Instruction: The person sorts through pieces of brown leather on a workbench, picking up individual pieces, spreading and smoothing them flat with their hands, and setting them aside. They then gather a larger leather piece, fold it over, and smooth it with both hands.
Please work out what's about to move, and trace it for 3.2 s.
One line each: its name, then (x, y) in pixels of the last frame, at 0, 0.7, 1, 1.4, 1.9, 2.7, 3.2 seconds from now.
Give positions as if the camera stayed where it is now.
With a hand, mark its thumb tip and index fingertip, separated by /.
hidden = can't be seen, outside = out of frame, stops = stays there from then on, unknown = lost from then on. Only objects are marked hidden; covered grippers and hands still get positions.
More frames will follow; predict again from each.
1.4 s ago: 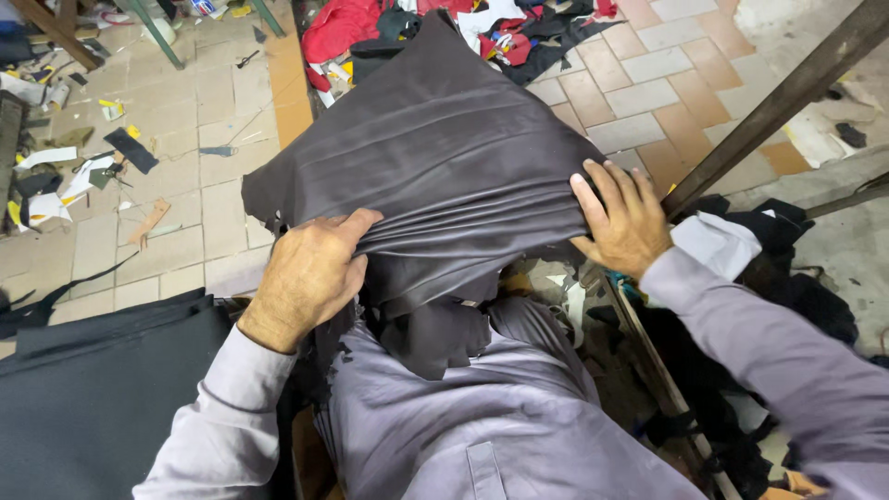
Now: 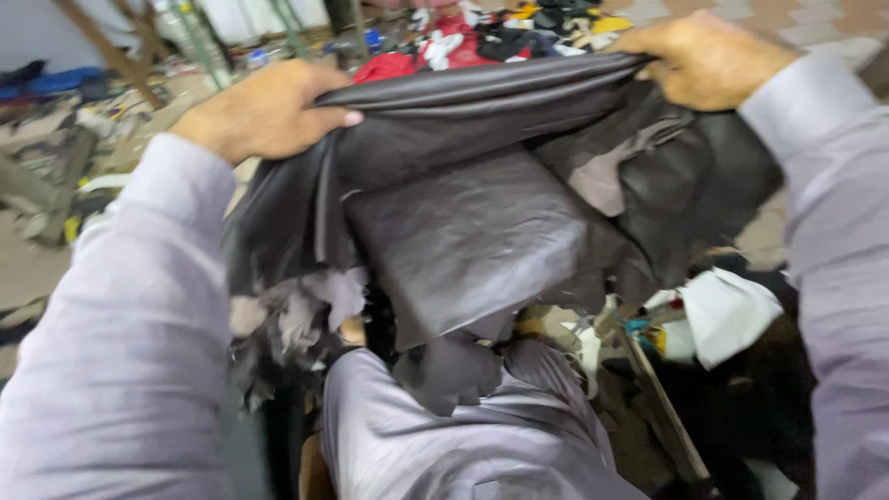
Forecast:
large dark brown leather piece: (479, 118) (467, 206) (493, 133) (477, 98) (493, 106) (461, 212) (458, 210)
left hand: (422, 111)/(417, 88) (428, 246)/(430, 225) (395, 144)/(396, 120) (359, 125)/(384, 82) (352, 121)/(378, 83) (451, 344)/(437, 284) (430, 271)/(421, 248)
right hand: (620, 75)/(571, 39) (633, 225)/(603, 197) (631, 105)/(614, 86) (597, 49)/(570, 32) (623, 70)/(590, 46) (588, 247)/(585, 207) (593, 242)/(586, 187)

